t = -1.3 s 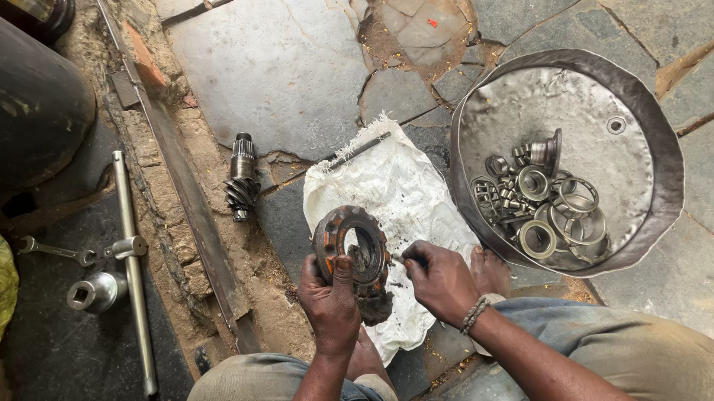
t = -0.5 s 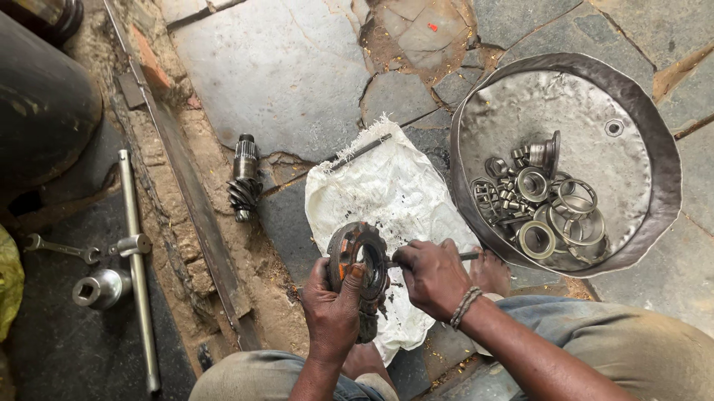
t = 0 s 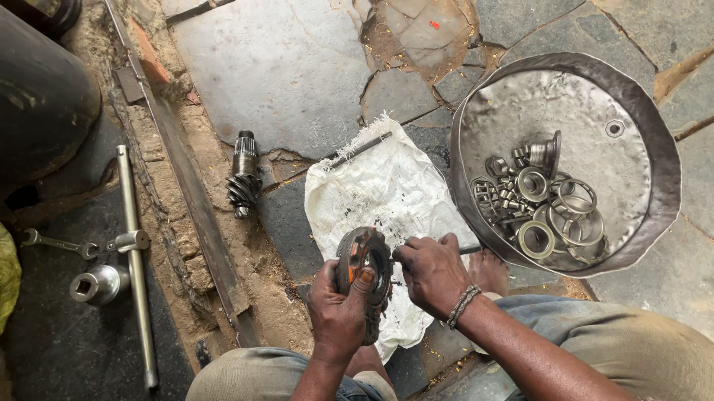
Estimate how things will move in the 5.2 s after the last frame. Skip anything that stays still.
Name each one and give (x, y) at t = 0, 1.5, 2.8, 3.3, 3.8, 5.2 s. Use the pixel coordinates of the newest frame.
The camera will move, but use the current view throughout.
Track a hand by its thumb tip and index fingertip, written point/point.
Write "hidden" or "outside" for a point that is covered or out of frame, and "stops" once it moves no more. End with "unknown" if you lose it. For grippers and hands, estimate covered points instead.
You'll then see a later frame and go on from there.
notched metal ring with orange paint: (365, 271) (367, 272) (365, 255) (372, 266) (367, 275) (370, 267)
dirty grey rag: (371, 326) (372, 332) (379, 311) (384, 320) (378, 334) (381, 323)
thin flat metal scraper blade: (437, 254) (439, 241) (413, 250) (406, 250) hidden (402, 250)
left hand: (370, 271)/(362, 274) (371, 269)/(365, 272) (351, 257)/(356, 262) (379, 273)/(370, 280) (370, 273)/(366, 278) (372, 271)/(366, 279)
right hand: (407, 268)/(401, 264) (402, 260)/(396, 254) (405, 252)/(403, 247) (397, 251)/(396, 249) (382, 263)/(376, 255) (395, 253)/(397, 254)

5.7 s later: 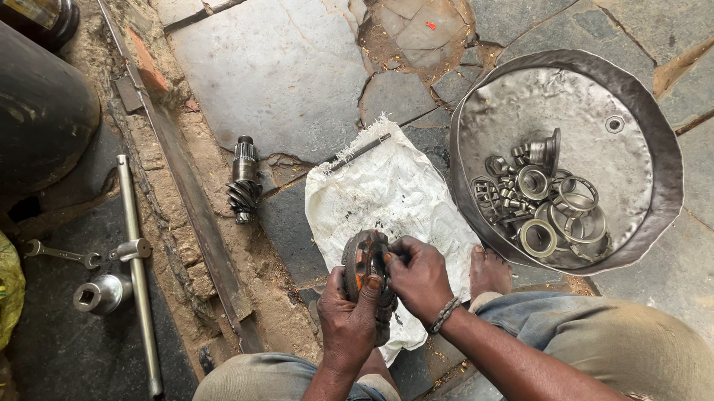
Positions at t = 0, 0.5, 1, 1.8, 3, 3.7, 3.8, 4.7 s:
dirty grey rag: (383, 326) (385, 330) (382, 330) (380, 332) (377, 336) (375, 338) (374, 338) (369, 320)
thin flat metal scraper blade: (401, 252) (403, 252) (405, 253) hidden (447, 245) (448, 244) (446, 247) (385, 291)
left hand: (377, 279)/(370, 283) (359, 275)/(364, 275) (343, 264)/(359, 263) (351, 267)/(364, 269) (362, 266)/(369, 269) (363, 266)/(369, 270) (361, 268)/(367, 270) (352, 264)/(352, 266)
right hand: (388, 258)/(385, 262) (390, 254)/(388, 256) (395, 251)/(395, 248) (381, 273)/(374, 265) (397, 270)/(386, 246) (403, 269)/(389, 251) (408, 270)/(395, 261) (390, 290)/(387, 288)

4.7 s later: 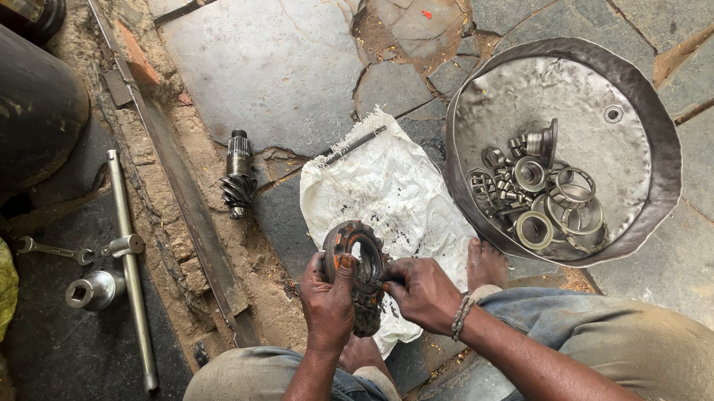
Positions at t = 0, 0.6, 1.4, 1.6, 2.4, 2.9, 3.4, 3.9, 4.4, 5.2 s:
notched metal ring with orange paint: (355, 261) (356, 253) (405, 262) (410, 263) (355, 272) (349, 270) (344, 264) (346, 272) (365, 284) (341, 274)
dirty grey rag: (367, 315) (373, 309) (342, 249) (350, 245) (360, 329) (355, 327) (350, 321) (347, 336) (366, 353) (348, 341)
thin flat metal scraper blade: (383, 285) (411, 255) (427, 302) (433, 297) (416, 250) (393, 278) (369, 305) (372, 316) (400, 257) (381, 265)
left hand: (349, 258)/(349, 260) (332, 253)/(343, 260) (399, 304)/(390, 276) (405, 309)/(394, 277) (299, 256)/(341, 249) (308, 257)/(336, 253) (300, 259)/(333, 266) (299, 262)/(335, 269) (305, 256)/(343, 257) (291, 261)/(327, 263)
right hand: (388, 284)/(385, 282) (400, 256)/(398, 253) (413, 233)/(394, 235) (417, 226)/(399, 227) (409, 262)/(397, 242) (405, 284)/(402, 283) (372, 310)/(369, 311) (360, 311)/(355, 313) (407, 263)/(400, 249) (382, 269)/(380, 258)

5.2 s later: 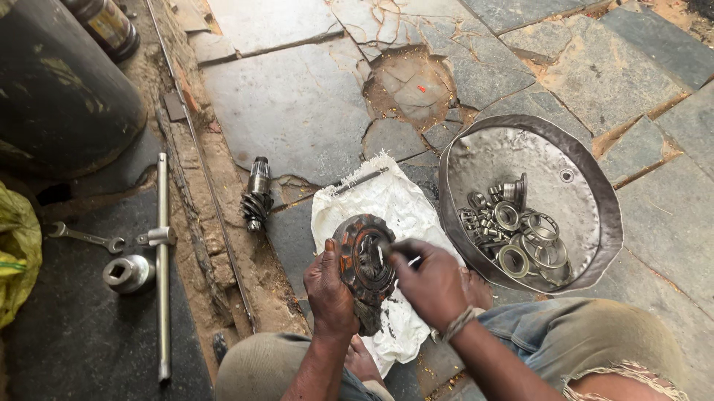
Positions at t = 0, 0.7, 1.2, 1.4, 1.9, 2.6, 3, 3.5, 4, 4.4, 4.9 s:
notched metal ring with orange paint: (366, 256) (370, 259) (376, 266) (375, 269) (374, 267) (366, 266) (380, 277) (380, 271) (374, 270) (376, 273) (378, 281)
dirty grey rag: (369, 312) (372, 315) (379, 325) (378, 328) (370, 329) (371, 328) (372, 336) (372, 328) (363, 327) (369, 330) (367, 336)
thin flat metal scraper blade: (393, 256) (401, 253) (408, 250) (444, 278) (438, 283) (436, 273) (449, 283) (409, 250) (429, 251) (446, 252) (402, 268)
left hand: (326, 243)/(354, 248) (347, 248)/(370, 261) (337, 248)/(365, 252) (340, 247)/(367, 252) (333, 247)/(358, 250) (336, 248)/(362, 254) (346, 251)/(369, 258) (349, 247)/(372, 251) (354, 246)/(377, 261) (355, 246)/(375, 259) (373, 256)/(377, 271)
right hand: (395, 258)/(392, 252) (394, 245)/(390, 239) (399, 245)/(394, 238) (388, 256)/(377, 243) (379, 297)/(372, 286) (375, 273)/(372, 264) (401, 317)/(390, 310) (424, 261)/(409, 250) (415, 268)/(410, 260) (408, 266)/(402, 252) (409, 279)/(404, 273)

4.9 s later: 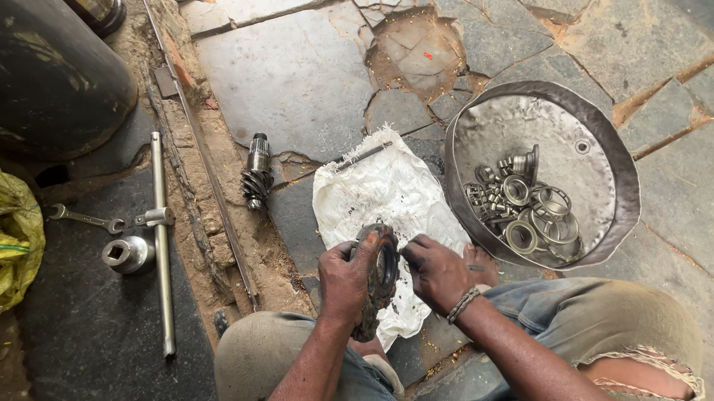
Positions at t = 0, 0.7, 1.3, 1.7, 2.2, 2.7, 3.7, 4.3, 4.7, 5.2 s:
notched metal ring with orange paint: (378, 265) (376, 250) (378, 247) (381, 253) (370, 241) (371, 240) (389, 258) (387, 252) (398, 261) (392, 270)
dirty grey rag: (366, 321) (369, 309) (371, 299) (379, 306) (365, 309) (379, 292) (376, 307) (377, 303) (384, 314) (390, 281)
thin flat metal scraper blade: (403, 252) (386, 288) (410, 332) (445, 265) (395, 343) (457, 262) (418, 220) (421, 218) (433, 231) (422, 227)
left hand: (373, 239)/(377, 255) (376, 242)/(372, 261) (364, 236)/(371, 253) (367, 239)/(362, 227) (336, 229)/(352, 225) (328, 221)/(349, 218) (367, 236)/(380, 247) (362, 236)/(375, 246) (358, 239)/(381, 242) (361, 248)/(376, 248)
right hand: (410, 263)/(406, 257) (385, 292)/(382, 294) (382, 289)/(382, 292) (432, 263)/(436, 261) (372, 310)/(364, 307) (448, 272)/(443, 258) (422, 226)/(418, 219) (425, 220)/(418, 220) (427, 234)/(421, 238) (423, 232)/(423, 227)

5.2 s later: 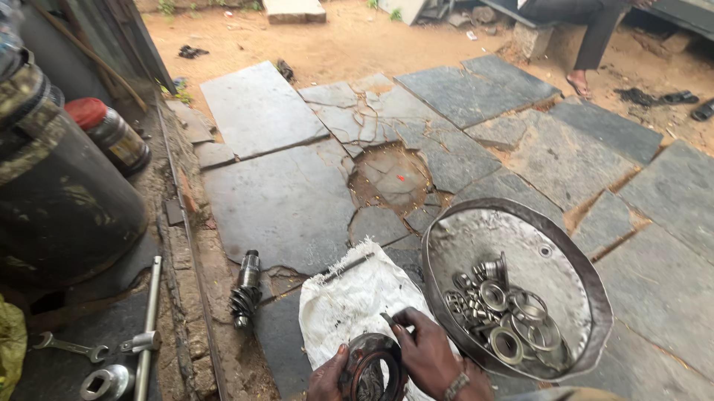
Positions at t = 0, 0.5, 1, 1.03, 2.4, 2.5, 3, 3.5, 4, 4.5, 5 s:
notched metal ring with orange paint: (373, 372) (368, 365) (364, 363) (363, 365) (362, 361) (362, 353) stops
dirty grey rag: (371, 385) outside (356, 390) (356, 392) (357, 388) (360, 399) hidden hidden hidden (359, 372) (359, 379)
thin flat metal scraper blade: (394, 324) (399, 332) (389, 327) (388, 328) (383, 334) (399, 339) (389, 328) (401, 330) (394, 335) (396, 329) (393, 326)
left hand: (340, 350)/(356, 348) (335, 340)/(359, 344) (335, 345)/(358, 355) (334, 345)/(352, 349) (335, 341)/(357, 349) (333, 337)/(355, 349) (349, 339)/(362, 355) (349, 337)/(365, 350) (348, 334)/(364, 348) (340, 334)/(359, 347) (338, 336)/(358, 349)
right hand: (395, 330)/(395, 324) (391, 340)/(392, 334) (389, 338)/(389, 333) (389, 338)/(389, 332) (382, 339)/(380, 337) (388, 342)/(387, 337) (392, 333)/(390, 329) (394, 333)/(394, 328) (392, 343)/(392, 338) (397, 326)/(394, 325) (397, 335)/(397, 331)

